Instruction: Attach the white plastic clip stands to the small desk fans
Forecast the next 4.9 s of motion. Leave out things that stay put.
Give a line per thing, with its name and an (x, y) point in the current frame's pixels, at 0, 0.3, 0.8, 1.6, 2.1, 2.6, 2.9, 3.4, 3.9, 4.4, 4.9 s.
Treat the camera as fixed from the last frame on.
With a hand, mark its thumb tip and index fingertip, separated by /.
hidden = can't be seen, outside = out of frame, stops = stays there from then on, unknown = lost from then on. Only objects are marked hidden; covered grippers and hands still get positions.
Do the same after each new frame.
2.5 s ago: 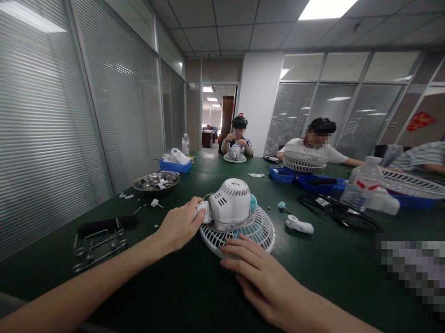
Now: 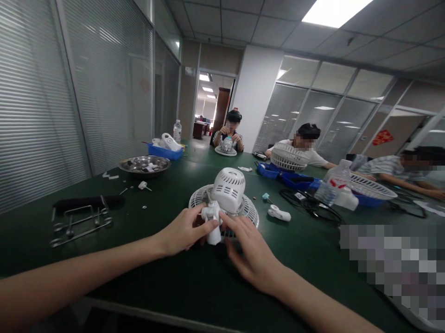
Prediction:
white desk fan head: (226, 200) (223, 200) (226, 199) (237, 187) stops
left hand: (219, 219)/(215, 219) (215, 225)/(206, 215) (208, 217)/(204, 226) (234, 205)/(231, 219) (233, 199)/(238, 213) (225, 193)/(231, 216) (226, 193)/(232, 224) (229, 198)/(235, 229) (224, 193)/(233, 228) (231, 202)/(235, 228) (231, 202)/(234, 230)
right hand: (232, 240)/(219, 214) (229, 243)/(215, 218) (234, 245)/(220, 218) (240, 227)/(243, 205) (236, 231)/(233, 209) unknown

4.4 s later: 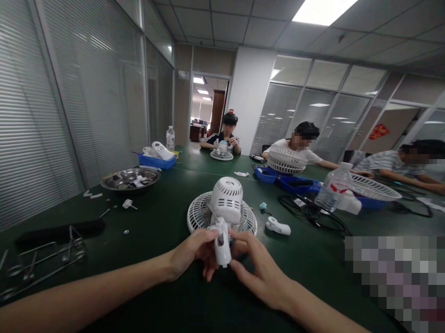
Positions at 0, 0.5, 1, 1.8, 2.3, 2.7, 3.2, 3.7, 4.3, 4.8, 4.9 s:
white desk fan head: (224, 208) (227, 208) (227, 209) (224, 209) (223, 209) (224, 208) (224, 206) (221, 184) (236, 171) (239, 168) (239, 168)
white desk fan head with teal blades: (222, 151) (222, 151) (222, 151) (222, 151) (222, 151) (222, 151) (222, 151) (196, 162) stops
left hand: (218, 228)/(223, 259) (218, 227)/(223, 262) (219, 226)/(219, 270) (219, 228)/(219, 236) (218, 226)/(211, 248) (220, 230)/(217, 249) (207, 220)/(200, 236) (189, 175)/(184, 170) (196, 164)/(187, 166) (193, 163)/(184, 168) (194, 165)/(187, 170)
right hand: (233, 263)/(227, 233) (234, 264)/(227, 234) (234, 263)/(229, 233) (232, 264)/(227, 232) (231, 261)/(227, 231) (234, 264)/(220, 237) (230, 254)/(221, 236) (212, 213)/(210, 200) (222, 187)/(225, 180) (249, 187)/(248, 178) (252, 186)/(251, 177)

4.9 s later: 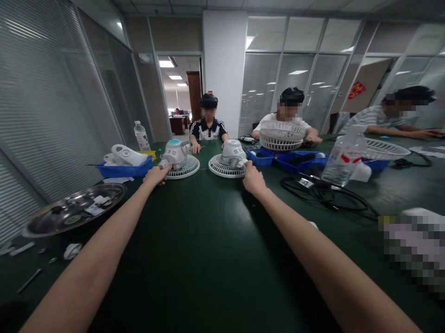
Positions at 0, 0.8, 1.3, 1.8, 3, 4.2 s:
white desk fan head with teal blades: (178, 160) (180, 184) (192, 209) hidden (192, 307) hidden
round teal motor cap: (174, 142) (177, 156) (192, 165) hidden (256, 199) hidden
left hand: (173, 166)/(166, 175) (192, 194)/(178, 207) (214, 225)/(199, 235) outside (166, 295)/(191, 248) outside
right hand: (250, 177)/(247, 166) (230, 166)/(224, 156) (193, 159)/(189, 161) (177, 207)/(198, 203) (263, 189)/(265, 209) (269, 226)/(256, 215)

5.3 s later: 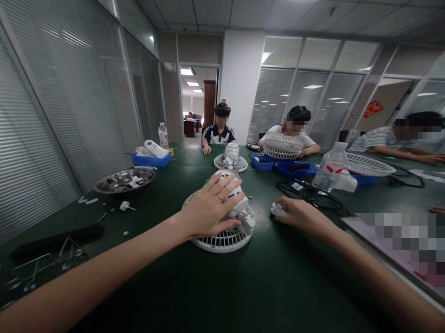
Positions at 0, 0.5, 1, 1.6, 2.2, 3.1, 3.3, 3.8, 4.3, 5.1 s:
white plastic clip stand: (280, 211) (265, 232) (261, 232) (258, 233) (258, 231) (256, 218) (260, 224) (257, 226) (207, 243) (178, 209)
bolt with teal knob: (290, 206) (290, 206) (290, 206) (290, 206) (284, 210) (252, 240) (249, 234) (250, 226) (197, 236) hidden
left hand: (241, 225)/(245, 197) (248, 221)/(246, 202) (246, 218)/(247, 204) (249, 230)/(248, 202) (251, 229)/(247, 201) (252, 220)/(250, 198) (253, 221)/(250, 198) (237, 226)/(247, 208) (221, 241)/(201, 228) (185, 200)/(180, 214)
right hand: (277, 218)/(275, 205) (276, 247)/(260, 226) (266, 246)/(259, 230) (266, 226)/(254, 218) (285, 211)/(279, 208) (251, 243)/(250, 231) (245, 235)/(253, 203) (244, 229)/(250, 219) (257, 216)/(247, 210) (262, 210)/(254, 195)

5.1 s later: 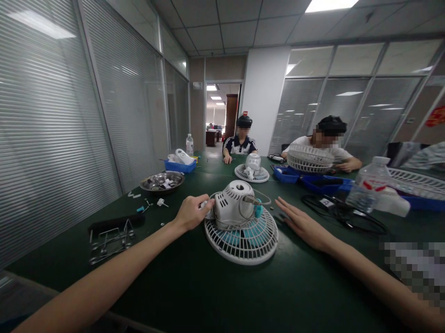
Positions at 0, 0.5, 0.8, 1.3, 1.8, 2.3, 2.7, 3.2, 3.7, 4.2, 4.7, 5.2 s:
left hand: (212, 199)/(207, 211) (205, 195)/(212, 210) (204, 194)/(212, 212) (203, 196)/(213, 213) (203, 195)/(208, 211) (209, 215)/(211, 201) (207, 206)/(210, 200) (207, 207)/(209, 202) (205, 209)/(208, 203) (206, 206)/(208, 203) (208, 203)/(212, 201) (210, 201)/(213, 199)
right hand: (284, 219)/(275, 203) (281, 216)/(272, 215) (283, 210)/(278, 209) (217, 226)/(207, 223) (211, 209)/(204, 207) (207, 209)/(197, 197) (207, 207)/(195, 197) (206, 206)/(194, 198) (205, 207)/(193, 201) (206, 210)/(196, 201) (269, 256)/(251, 253) (281, 223)/(277, 217)

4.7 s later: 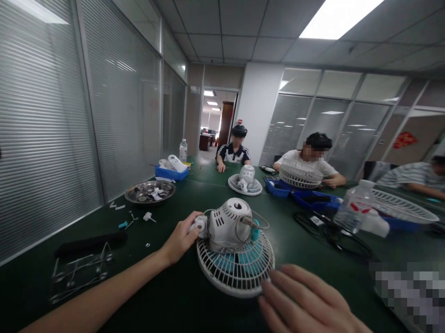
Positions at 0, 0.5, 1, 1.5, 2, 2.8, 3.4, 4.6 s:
white desk fan head with teal blades: (234, 240) (237, 240) (236, 241) (236, 240) (236, 240) (239, 245) stops
white plastic clip stand: (200, 226) (202, 223) (200, 225) (201, 226) (201, 228) (211, 273) (244, 295) (245, 292)
left hand: (203, 225)/(206, 221) (205, 223)/(207, 218) (205, 225)/(207, 219) (204, 229)/(206, 221) (204, 232)/(207, 223) (214, 248)/(211, 263) (234, 296)/(233, 299) (233, 267)/(230, 275)
right hand: (274, 307)/(254, 303) (276, 247)/(271, 239) (274, 248)/(270, 237) (273, 250)/(270, 238) (275, 251)/(265, 240) (277, 256)/(269, 250) (257, 295)/(244, 273) (264, 294)/(248, 271)

